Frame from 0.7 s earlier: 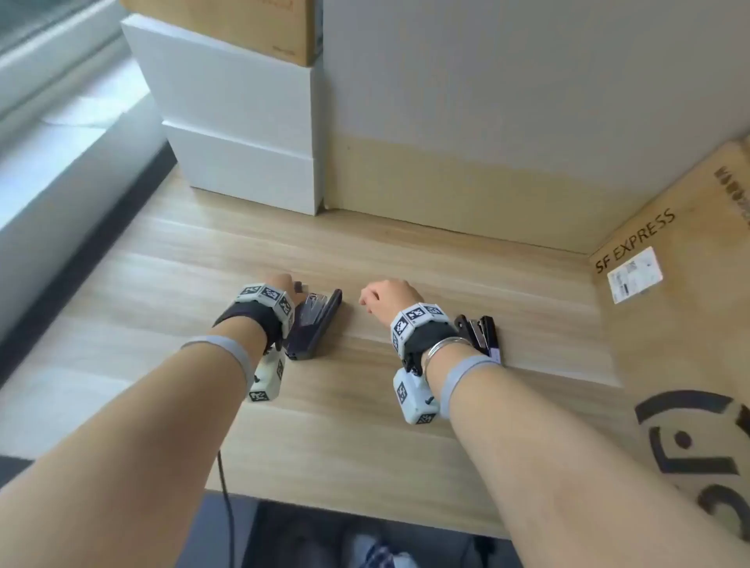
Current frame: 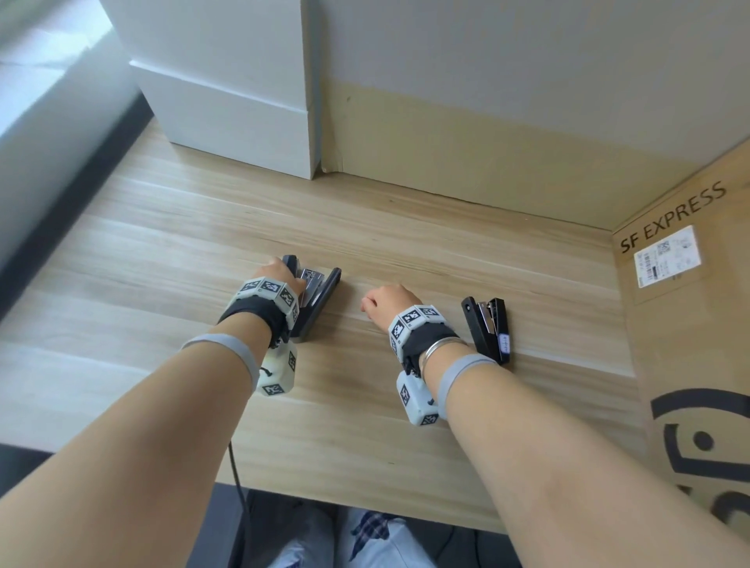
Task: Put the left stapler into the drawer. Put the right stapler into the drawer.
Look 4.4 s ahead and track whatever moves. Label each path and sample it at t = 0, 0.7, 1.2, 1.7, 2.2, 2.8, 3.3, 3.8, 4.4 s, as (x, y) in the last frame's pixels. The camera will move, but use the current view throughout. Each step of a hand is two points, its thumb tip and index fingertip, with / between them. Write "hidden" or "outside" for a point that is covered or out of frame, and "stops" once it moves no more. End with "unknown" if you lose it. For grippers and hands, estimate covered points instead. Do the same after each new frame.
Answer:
large black stapler: (312, 297) (322, 311) (225, 360) (28, 504) (65, 563) (101, 530) (107, 524) hidden hidden
left hand: (299, 283)/(278, 275) (324, 309)/(302, 291) (228, 357)/(202, 329) (28, 514)/outside outside/(42, 562) (104, 545)/(80, 529) (113, 539)/(82, 531) (98, 499)/(112, 488) (268, 342)/(270, 332)
right hand: (369, 298)/(369, 314) (374, 320)/(374, 335) (311, 353)/(314, 364) (205, 418)/(208, 413) (172, 449)/(170, 427) (182, 441)/(178, 418) (183, 442)/(180, 418) (195, 438)/(184, 406) (403, 339)/(396, 314)

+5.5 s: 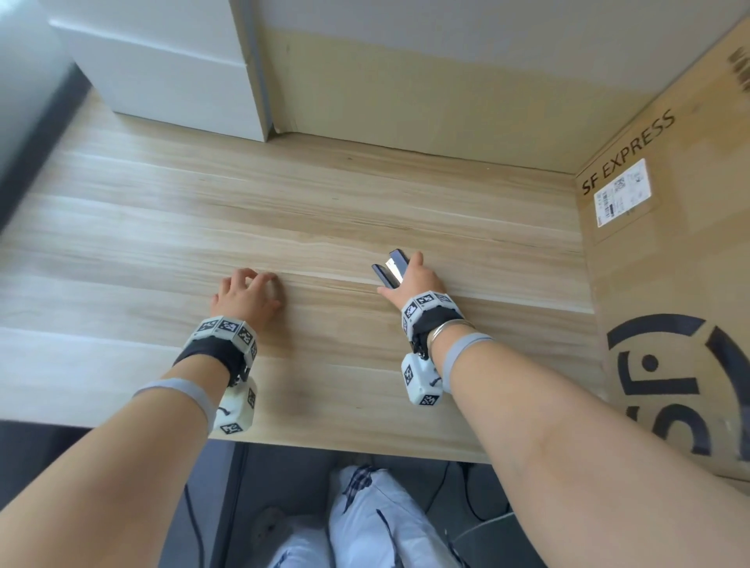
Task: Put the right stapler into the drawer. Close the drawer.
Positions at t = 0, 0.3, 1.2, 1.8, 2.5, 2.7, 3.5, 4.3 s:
small black stapler: (395, 273) (334, 293) (117, 506) (164, 503) (158, 511) (151, 519) stops
gray drawer with wooden front: (202, 504) (202, 504) (202, 504) (202, 504) (202, 504) (202, 504) (177, 483) (197, 410)
left hand: (276, 300)/(272, 276) (226, 325)/(237, 318) (28, 535)/(53, 517) (68, 526)/(86, 509) (56, 546)/(78, 527) outside/(58, 550) outside (91, 501)/(76, 523)
right hand: (383, 288)/(412, 265) (309, 312)/(350, 285) (111, 515)/(128, 468) (148, 513)/(180, 462) (161, 493)/(182, 462) (133, 474)/(143, 473) (155, 384)/(160, 401) (185, 366)/(199, 363)

